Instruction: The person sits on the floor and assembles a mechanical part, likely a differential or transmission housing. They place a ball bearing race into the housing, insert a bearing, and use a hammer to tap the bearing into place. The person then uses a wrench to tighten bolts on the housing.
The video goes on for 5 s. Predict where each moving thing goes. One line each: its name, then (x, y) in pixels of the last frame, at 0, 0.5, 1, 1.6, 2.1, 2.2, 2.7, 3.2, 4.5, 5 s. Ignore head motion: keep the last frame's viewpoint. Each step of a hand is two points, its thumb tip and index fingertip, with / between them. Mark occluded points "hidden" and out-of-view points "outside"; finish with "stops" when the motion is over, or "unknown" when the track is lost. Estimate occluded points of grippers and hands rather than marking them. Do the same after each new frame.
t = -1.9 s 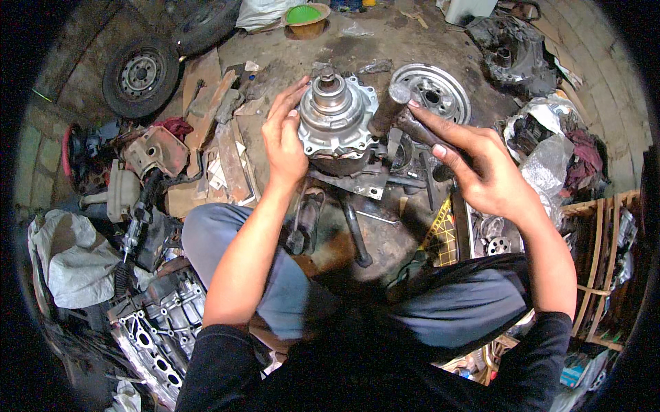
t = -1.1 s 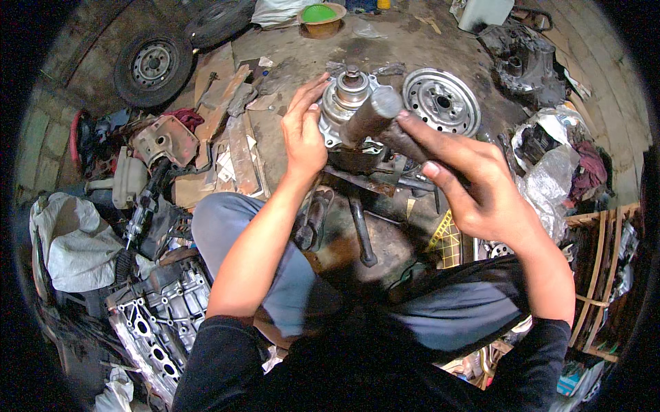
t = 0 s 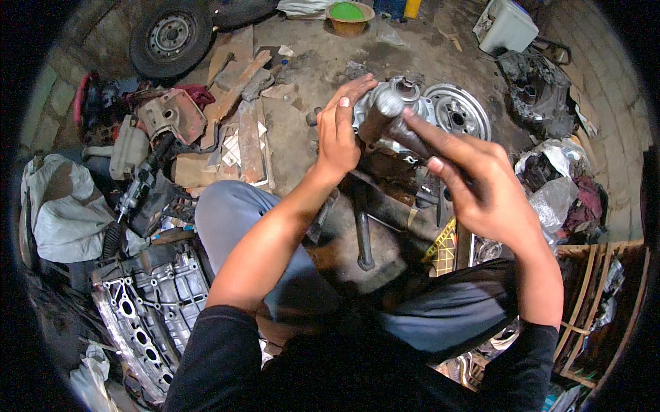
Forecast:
steel hammer with cylindrical head: (408, 137) (408, 146) (418, 143) (520, 109) (535, 131) (539, 135) (541, 137) (535, 135) (530, 134) (536, 142)
left hand: (343, 96)/(373, 87) (347, 95)/(374, 86) (347, 95)/(372, 86) (354, 102)/(367, 88) (347, 85)/(359, 86) (347, 87)/(360, 89) (342, 104)/(352, 105) (306, 74)/(345, 83) (345, 63)/(370, 65) (293, 77)/(338, 71)
right hand: (440, 164)/(415, 119) (440, 170)/(414, 121) (449, 170)/(429, 126) (525, 128)/(527, 90) (539, 150)/(544, 115) (543, 153)/(545, 119) (545, 154)/(546, 122) (541, 152)/(543, 120) (533, 153)/(536, 121) (540, 159)/(543, 127)

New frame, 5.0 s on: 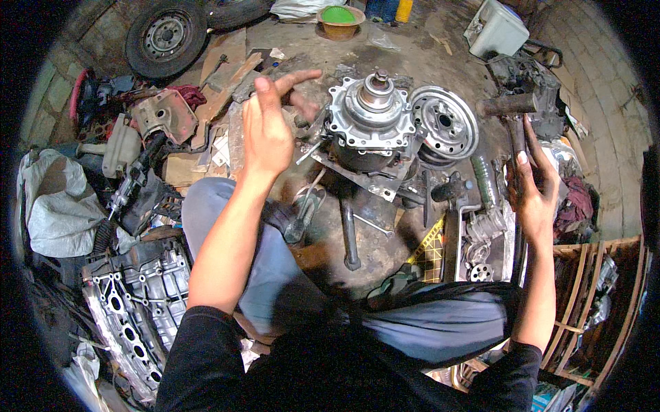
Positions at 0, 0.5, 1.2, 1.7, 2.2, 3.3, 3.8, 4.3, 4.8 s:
steel hammer with cylindrical head: (516, 135) (516, 135) (520, 136) (481, 182) (422, 253) (403, 244) (404, 242) (407, 241) (400, 242)
left hand: (272, 75)/(318, 71) (322, 84)/(338, 82) (271, 82)/(323, 78) (293, 65)/(331, 78) (320, 91)/(333, 80) (365, 158)/(327, 90) (349, 152)/(330, 77) (345, 152)/(336, 75) (344, 146)/(337, 78)
right hand: (519, 150)/(523, 120) (519, 152)/(522, 121) (522, 153)/(524, 122) (473, 186)/(483, 171) (422, 260)/(427, 253) (402, 252)/(409, 245) (402, 250)/(410, 244) (408, 247)/(412, 242) (424, 158)/(428, 142)

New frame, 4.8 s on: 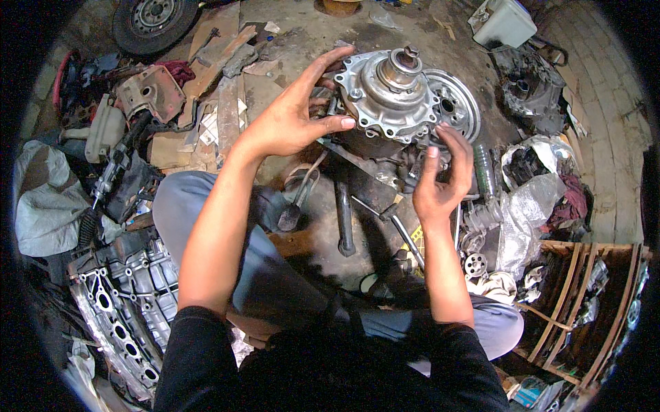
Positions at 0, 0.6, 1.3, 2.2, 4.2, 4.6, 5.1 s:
left hand: (353, 129)/(349, 51) (346, 115)/(350, 58) stops
right hand: (438, 147)/(444, 131) (423, 152)/(423, 136) (415, 154)/(415, 140) (467, 154)/(465, 145) (399, 167)/(404, 146) (412, 165)/(420, 148) (420, 157)/(428, 135)

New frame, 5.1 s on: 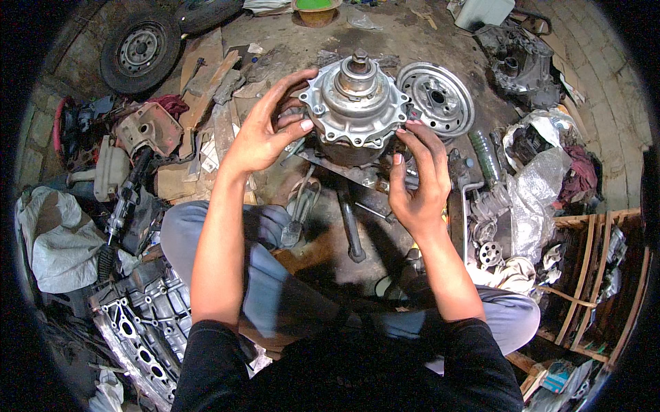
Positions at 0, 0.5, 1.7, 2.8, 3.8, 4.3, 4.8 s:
steel hammer with cylindrical head: (402, 227) (402, 227) (402, 227) (406, 229) (485, 211) (516, 77) (475, 73)
left hand: (316, 127)/(313, 76) (316, 127)/(309, 73) (312, 128)/(304, 68) (311, 124)/(309, 72) (307, 75)/(310, 74) (323, 74)/(323, 73) (321, 91)/(328, 82)
right hand: (402, 157)/(405, 133) (399, 153)/(404, 130) (411, 146)/(417, 126) (411, 241)/(420, 225) (470, 213)/(484, 207) (506, 92)/(519, 65) (466, 58)/(458, 60)

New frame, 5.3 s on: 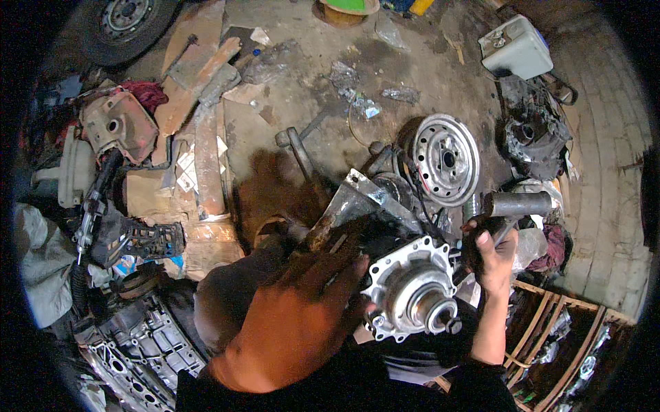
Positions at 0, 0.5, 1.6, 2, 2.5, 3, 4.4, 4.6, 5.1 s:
steel hammer with cylindrical head: (501, 221) (489, 232) (480, 194) (483, 191) (490, 208) (486, 219) (504, 226) (503, 225) (503, 208)
left hand: (359, 304)/(356, 259) (332, 344)/(349, 288) (344, 293)/(364, 225) (348, 296)/(360, 226) (338, 295)/(340, 291) (340, 295)/(346, 262) (344, 309)/(368, 243) (338, 295)/(367, 240) (349, 299)/(367, 249)
right hand: (478, 230)/(474, 222) (433, 265)/(441, 243) (440, 230)/(445, 194) (444, 227)/(454, 180) (446, 248)/(439, 227) (433, 256)/(428, 244) (455, 251)/(460, 229) (455, 251)/(459, 228) (461, 238)/(461, 211)

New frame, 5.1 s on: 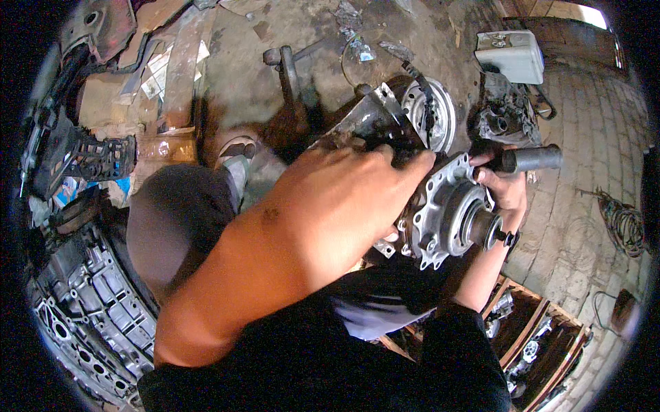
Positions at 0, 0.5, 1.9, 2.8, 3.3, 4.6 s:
steel hammer with cylindrical head: (513, 162) (511, 159) (485, 178) (470, 161) (473, 158) (475, 178)
silver flanged housing with shaft: (450, 211) (450, 211) (439, 205) (421, 193) (378, 205) (355, 279)
left hand: (381, 214)/(412, 157) (395, 214)/(404, 169) (358, 211)/(380, 135) (314, 189)/(339, 108) (324, 229)/(337, 148) (291, 290)/(353, 200)
right hand: (470, 180)/(470, 157) (470, 176)/(470, 155) (461, 185)/(456, 172) (461, 179)/(453, 159) (455, 157)/(450, 143) (452, 182)/(449, 176)

